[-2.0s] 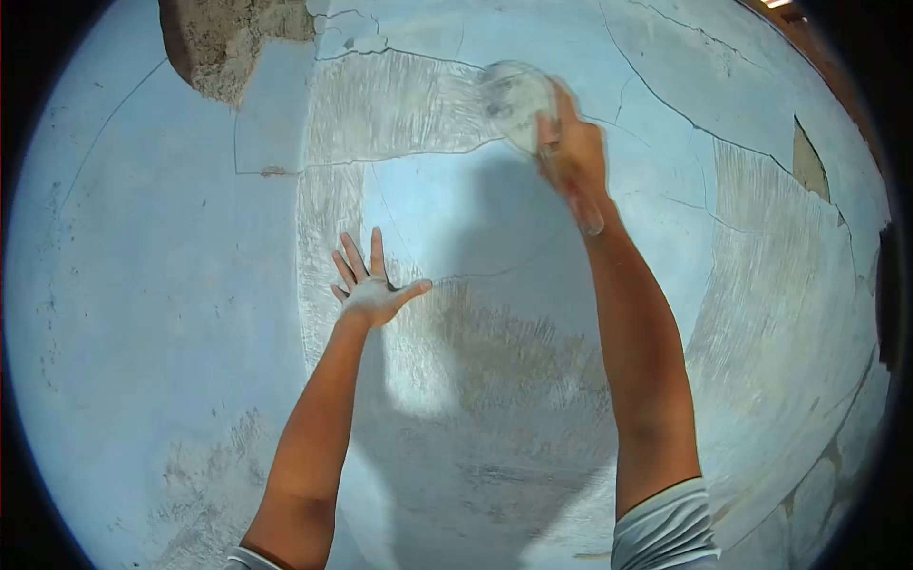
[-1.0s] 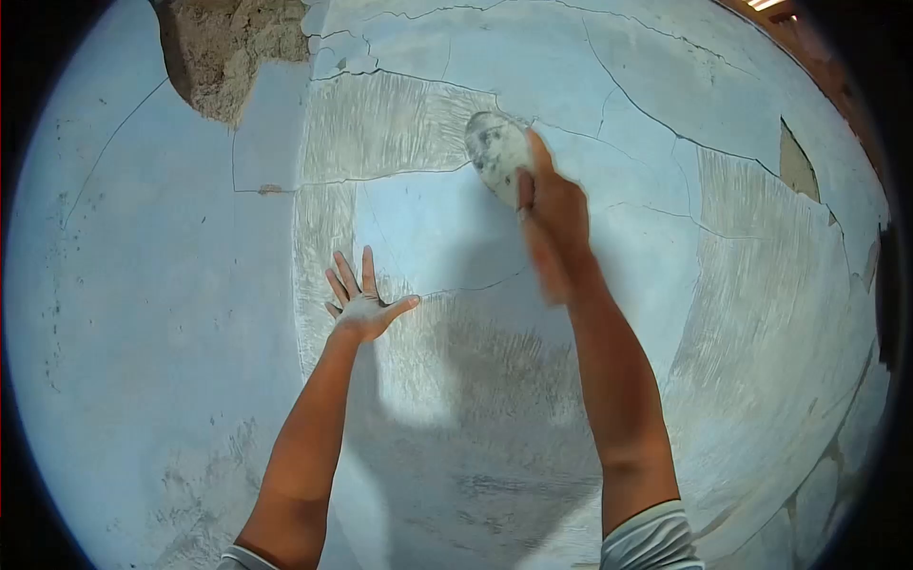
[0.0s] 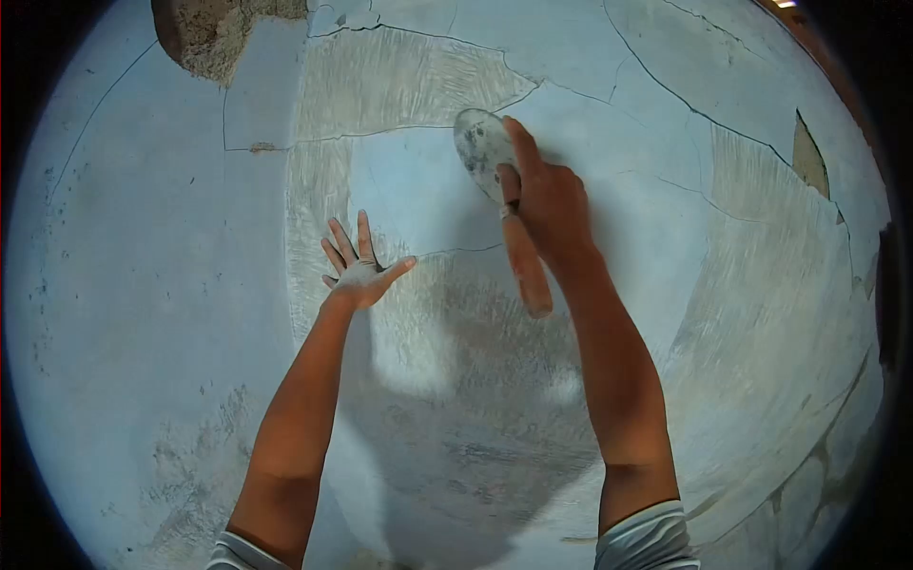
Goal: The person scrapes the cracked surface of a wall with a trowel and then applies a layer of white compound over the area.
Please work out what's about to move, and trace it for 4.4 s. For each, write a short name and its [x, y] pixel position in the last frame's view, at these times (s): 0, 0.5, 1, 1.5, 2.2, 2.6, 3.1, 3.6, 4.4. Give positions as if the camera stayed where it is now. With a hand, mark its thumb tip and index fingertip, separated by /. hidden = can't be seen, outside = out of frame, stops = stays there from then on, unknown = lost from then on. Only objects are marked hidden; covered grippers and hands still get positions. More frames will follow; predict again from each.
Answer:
oval metal trowel with wooden handle: [505, 199] [520, 207] [530, 192] [449, 229] [540, 170] [515, 163] [499, 181] [482, 186] [491, 194]
right hand: [510, 169]/[514, 122] [522, 173]/[542, 134] [532, 164]/[560, 121] [465, 198]/[480, 158] [534, 158]/[547, 123] [516, 159]/[525, 135] [504, 169]/[528, 144] [496, 182]/[523, 149] [500, 192]/[507, 165]

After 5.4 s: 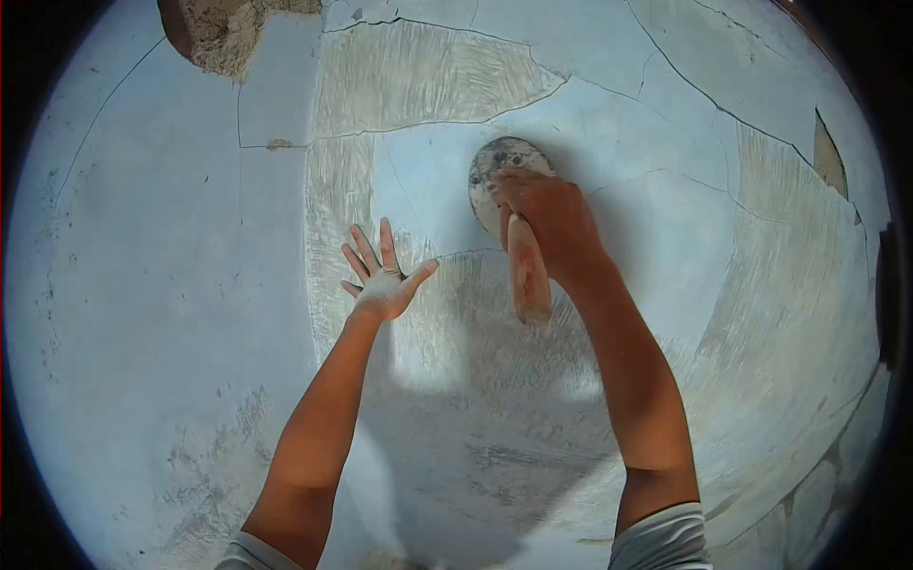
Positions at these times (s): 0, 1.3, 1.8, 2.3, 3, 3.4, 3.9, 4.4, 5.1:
oval metal trowel with wooden handle: [515, 217] [510, 188] [496, 213] [456, 229] [470, 259] [476, 280] [467, 215] [470, 266] [464, 238]
left hand: [440, 268]/[380, 222] [439, 268]/[379, 224] [439, 267]/[379, 224] [429, 279]/[380, 233] [428, 277]/[372, 236] [429, 278]/[373, 236] [425, 280]/[373, 236] stops
right hand: [499, 212]/[504, 203] [501, 196]/[502, 188] [484, 209]/[490, 202] [456, 231]/[459, 216] [467, 244]/[472, 236] [473, 263]/[480, 260] [465, 214]/[470, 211] [469, 262]/[476, 254] [464, 230]/[468, 230]

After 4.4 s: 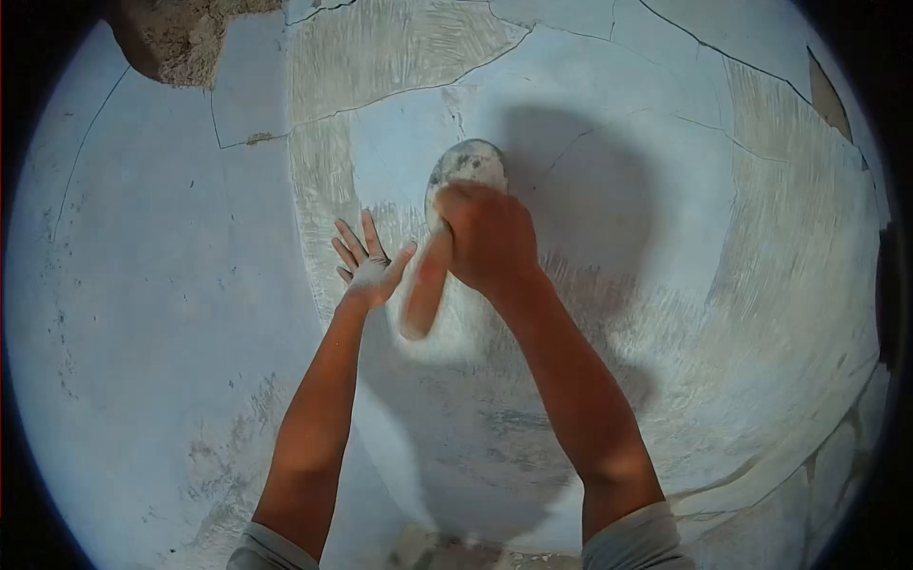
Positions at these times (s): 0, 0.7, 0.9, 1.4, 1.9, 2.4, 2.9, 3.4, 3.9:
oval metal trowel with wooden handle: [448, 228] [441, 201] [449, 228] [477, 249] [442, 194] [412, 157] [422, 170] [436, 218] [443, 259]
left hand: [418, 251]/[362, 213] [417, 256]/[364, 215] [418, 249]/[360, 214] [417, 248]/[359, 217] [416, 253]/[359, 218] [416, 254]/[360, 218] [416, 264]/[362, 227] stops
right hand: [447, 224]/[453, 215] [441, 193]/[445, 193] [451, 217]/[456, 218] [466, 227]/[471, 226] [443, 193]/[447, 190] [420, 175]/[426, 166] [426, 175]/[432, 173] [437, 213]/[441, 212] [438, 243]/[443, 241]

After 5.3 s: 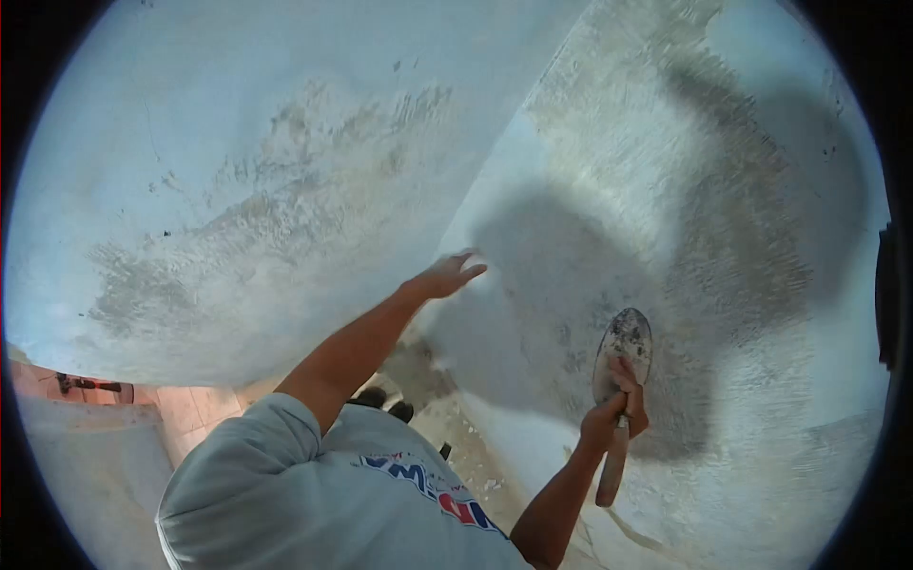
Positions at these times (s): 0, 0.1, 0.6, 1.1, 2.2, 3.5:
oval metal trowel with wooden handle: [621, 396] [600, 396] [469, 374] [413, 360] [767, 177] [785, 138]
left hand: [474, 275]/[472, 245] [471, 287]/[493, 252] [477, 396]/[471, 362] [416, 357]/[425, 363] [787, 184]/[832, 156] [814, 146]/[838, 144]
right hand: [631, 386]/[612, 371] [606, 386]/[594, 369] [455, 382]/[461, 373] [415, 384]/[412, 363] [786, 181]/[813, 150] [776, 145]/[793, 109]

